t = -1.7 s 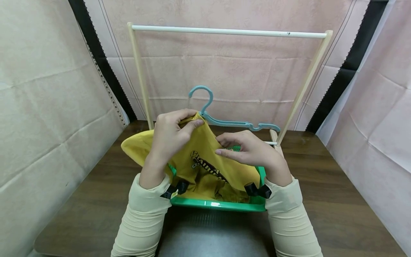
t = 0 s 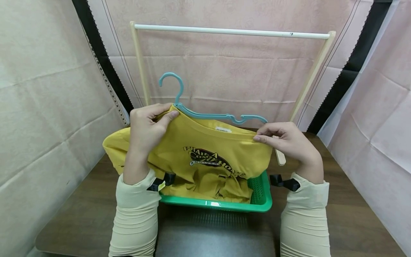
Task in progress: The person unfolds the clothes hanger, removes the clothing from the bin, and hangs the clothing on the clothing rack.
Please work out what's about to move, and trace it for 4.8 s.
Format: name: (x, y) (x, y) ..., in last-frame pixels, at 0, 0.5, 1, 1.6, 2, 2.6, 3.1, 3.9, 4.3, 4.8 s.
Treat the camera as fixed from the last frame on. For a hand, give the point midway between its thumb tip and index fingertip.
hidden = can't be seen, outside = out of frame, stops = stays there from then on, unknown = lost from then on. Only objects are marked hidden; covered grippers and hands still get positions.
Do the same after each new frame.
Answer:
light blue plastic clothes hanger: (179, 106) (180, 110) (186, 119) (212, 125) (205, 118) (197, 112) (222, 124) (220, 122) (230, 124) (233, 125)
yellow printed T-shirt: (204, 157) (207, 157) (208, 159) (213, 161) (213, 161) (214, 157) (217, 162) (217, 163) (220, 164) (220, 165)
left hand: (177, 109) (177, 113) (182, 123) (208, 130) (203, 122) (196, 117) (219, 128) (218, 126) (216, 126) (215, 137)
right hand: (256, 139) (264, 136) (267, 135) (242, 128) (231, 132) (254, 131) (231, 130) (243, 140) (239, 136) (238, 133)

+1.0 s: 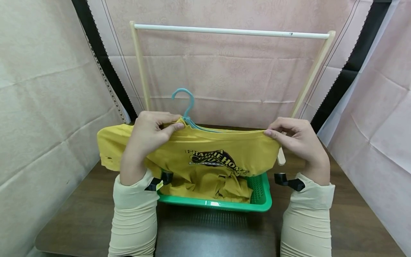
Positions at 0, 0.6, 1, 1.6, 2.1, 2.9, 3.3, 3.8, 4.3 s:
light blue plastic clothes hanger: (186, 119) (212, 125) (205, 118) (197, 112) (222, 124) (220, 121) (230, 123) (233, 125) (226, 120)
yellow printed T-shirt: (208, 158) (213, 161) (213, 161) (214, 157) (217, 162) stops
left hand: (182, 123) (208, 130) (203, 122) (196, 116) (219, 127) (218, 126) (216, 126) (215, 136) (208, 133)
right hand: (267, 134) (241, 127) (231, 131) (254, 130) (231, 130) (243, 139) (239, 136) (238, 133) (246, 134)

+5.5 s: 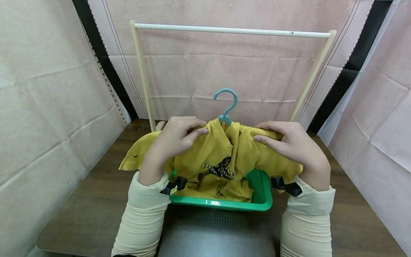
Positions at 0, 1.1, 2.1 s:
light blue plastic clothes hanger: (224, 118) (221, 117) (233, 93)
yellow printed T-shirt: (218, 161) (218, 161) (218, 147)
left hand: (207, 131) (206, 130) (196, 116)
right hand: (254, 136) (256, 136) (261, 113)

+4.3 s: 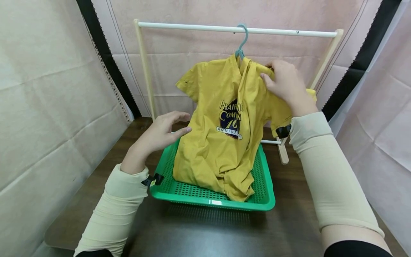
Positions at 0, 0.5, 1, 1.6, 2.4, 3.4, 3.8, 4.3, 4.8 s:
yellow printed T-shirt: (227, 124) (228, 124) (228, 124) (227, 124) (229, 124) (233, 121) (233, 114) (231, 114) (230, 120)
left hand: (190, 124) (198, 115) (203, 120) (201, 141) (199, 139) (197, 125) (195, 106) (193, 109) (194, 125)
right hand: (263, 70) (249, 84) (248, 119) (245, 135) (250, 133) (262, 120) (267, 107) (259, 113) (249, 125)

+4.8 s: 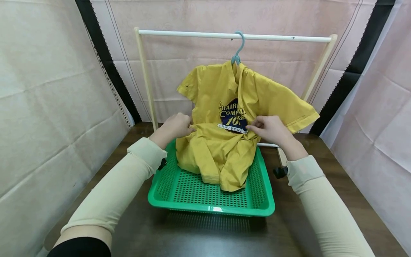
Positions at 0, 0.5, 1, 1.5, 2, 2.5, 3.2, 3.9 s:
yellow printed T-shirt: (229, 124) (229, 125) (228, 126) (228, 126) (228, 125) (228, 123) (229, 103) (229, 107)
left hand: (193, 129) (197, 147) (195, 151) (194, 147) (192, 142) (189, 130) (188, 107) (189, 111)
right hand: (248, 129) (235, 144) (234, 147) (235, 148) (236, 146) (239, 135) (245, 105) (241, 110)

